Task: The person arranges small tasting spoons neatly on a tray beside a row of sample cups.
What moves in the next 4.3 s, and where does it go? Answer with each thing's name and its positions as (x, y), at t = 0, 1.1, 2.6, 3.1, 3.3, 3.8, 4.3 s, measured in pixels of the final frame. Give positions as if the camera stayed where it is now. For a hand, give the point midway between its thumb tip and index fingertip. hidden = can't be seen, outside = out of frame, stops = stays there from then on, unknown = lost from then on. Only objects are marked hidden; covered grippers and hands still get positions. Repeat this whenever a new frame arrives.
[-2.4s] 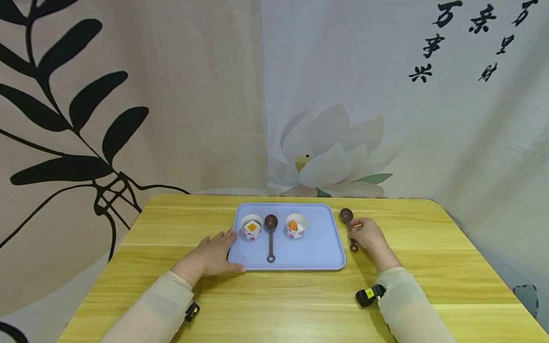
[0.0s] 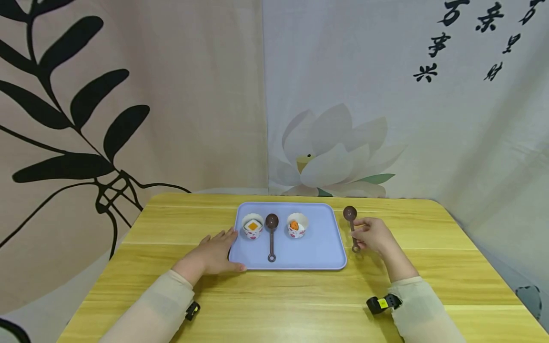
brown tasting spoon: (353, 228) (340, 228) (324, 231) (321, 233) stops
right hand: (347, 229) (335, 230) (319, 234) (316, 235) stops

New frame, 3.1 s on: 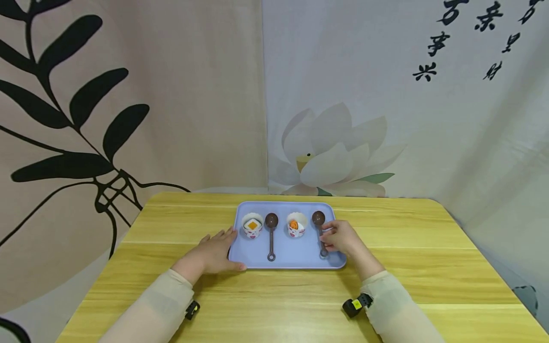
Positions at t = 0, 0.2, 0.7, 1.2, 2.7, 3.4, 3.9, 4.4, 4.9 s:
right hand: (316, 234) (316, 235) (314, 235) (314, 236) (315, 236) (322, 235) (327, 233) (336, 233) unknown

